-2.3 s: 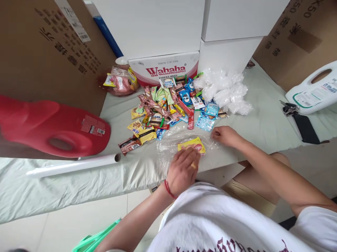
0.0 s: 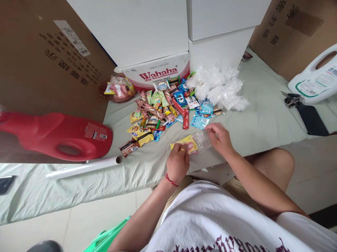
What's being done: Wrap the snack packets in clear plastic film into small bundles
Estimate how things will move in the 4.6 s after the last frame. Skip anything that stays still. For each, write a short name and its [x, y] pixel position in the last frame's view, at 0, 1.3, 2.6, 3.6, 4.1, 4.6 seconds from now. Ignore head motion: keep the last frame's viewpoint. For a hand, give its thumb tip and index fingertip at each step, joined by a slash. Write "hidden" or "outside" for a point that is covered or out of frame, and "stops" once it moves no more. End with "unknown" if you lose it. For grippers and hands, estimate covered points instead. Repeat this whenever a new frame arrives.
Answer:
yellow and pink snack packets: [185, 146] [186, 146] [184, 145] [278, 103] [253, 79] [253, 79]
clear plastic film sheet: [196, 142] [193, 145] [184, 145] [278, 103] [253, 79] [253, 79]
left hand: [186, 151]/[189, 146] [187, 153]/[191, 145] [187, 165]/[189, 147] [172, 150]/[173, 145] [130, 110]/[130, 110] [127, 105]/[125, 107]
right hand: [204, 134]/[199, 134] [201, 137]/[205, 139] [184, 175]/[178, 161] [282, 100]/[286, 105] [255, 73]/[267, 75] unknown

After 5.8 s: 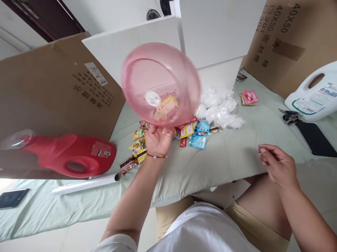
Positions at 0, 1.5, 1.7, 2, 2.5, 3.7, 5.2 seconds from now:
translucent pink bowl: [161, 85] [248, 80] stops
left hand: [158, 121]/[162, 122] [181, 172]/[185, 170] [181, 172]/[185, 172] [182, 173]/[185, 173] [181, 173]/[185, 174] [179, 161]/[184, 161] [175, 158]/[174, 163]

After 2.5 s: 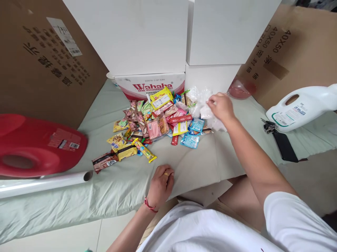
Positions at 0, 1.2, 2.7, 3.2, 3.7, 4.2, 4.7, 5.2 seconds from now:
clear plastic film sheet: hidden [178, 159] [180, 164] [179, 161] [180, 175] [177, 172] [179, 171] [175, 172]
left hand: [171, 173]/[176, 174] [173, 160]/[176, 160] [168, 156]/[165, 162] [165, 165]/[163, 168] [178, 165]/[175, 161] [169, 165]/[171, 159] [159, 178]/[157, 182] [152, 167]/[146, 167]
right hand: [207, 100]/[208, 103] [181, 171]/[177, 172] [202, 153]/[202, 152] [189, 157]/[192, 153] [190, 168]/[191, 167] [187, 163]/[188, 159] [197, 158]/[200, 158] [196, 163]/[198, 161]

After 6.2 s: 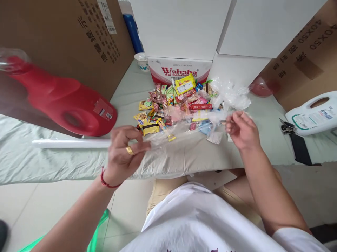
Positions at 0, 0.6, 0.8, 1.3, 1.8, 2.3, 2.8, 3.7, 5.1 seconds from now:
clear plastic film sheet: [187, 133] [181, 154] [191, 154] [196, 154] [198, 154] [189, 158] [194, 160] [190, 153] [193, 148]
orange-pink snack packet: [185, 110] [185, 110] [185, 110] [185, 110] [192, 139] [189, 150] [189, 150] [189, 150] [195, 151]
pink snack packet: [175, 113] [175, 113] [175, 113] [175, 113] [175, 113] [172, 114] [190, 138] [193, 148] [196, 148]
left hand: [146, 144]/[151, 148] [164, 159]/[168, 159] [178, 153]/[179, 146] [181, 150]/[183, 139] [176, 145]/[181, 137] [176, 145]/[180, 137] [180, 154]/[182, 139] [172, 167]/[176, 154] [193, 153]/[195, 147]
right hand: [231, 115]/[232, 118] [193, 159]/[193, 144] [205, 144]/[203, 145] [186, 115]/[189, 116] [199, 134]/[197, 137] [168, 117]/[178, 106] [193, 143]/[182, 131] [207, 177]/[203, 160] [189, 134]/[188, 135]

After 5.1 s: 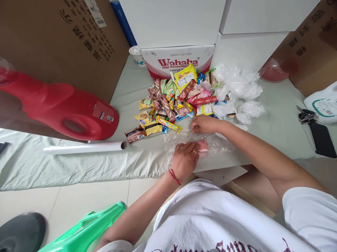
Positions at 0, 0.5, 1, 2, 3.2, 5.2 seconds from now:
clear plastic film sheet: [199, 146] [194, 152] [189, 156] [203, 150] [198, 147] hidden
orange-pink snack packet: [201, 149] [196, 153] [194, 153] [196, 150] [198, 149] hidden
pink snack packet: [202, 146] [197, 150] [195, 150] [196, 148] [198, 145] hidden
left hand: [198, 152]/[200, 145] [193, 157]/[200, 158] [178, 150]/[173, 147] [196, 155]/[198, 148] [196, 162]/[195, 143] [178, 154]/[180, 151]
right hand: [194, 132]/[193, 133] [204, 153]/[194, 152] [204, 162]/[192, 160] [218, 151]/[218, 148] [214, 161]/[208, 155] [299, 64]/[294, 70]

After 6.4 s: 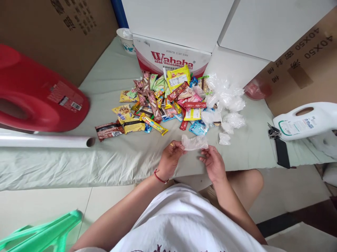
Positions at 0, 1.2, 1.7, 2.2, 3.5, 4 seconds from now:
clear plastic film sheet: [194, 143] [189, 161] [193, 157] [198, 156] [198, 149] [185, 143]
left hand: [187, 146]/[182, 149] [186, 154]/[182, 155] [179, 144]/[175, 147] [194, 157]/[194, 160] [185, 158]/[183, 140] [167, 123]/[163, 128]
right hand: [212, 147]/[208, 148] [196, 151]/[198, 155] [206, 155]/[209, 157] [205, 157]/[206, 150] [187, 154]/[183, 154] [198, 163]/[192, 163]

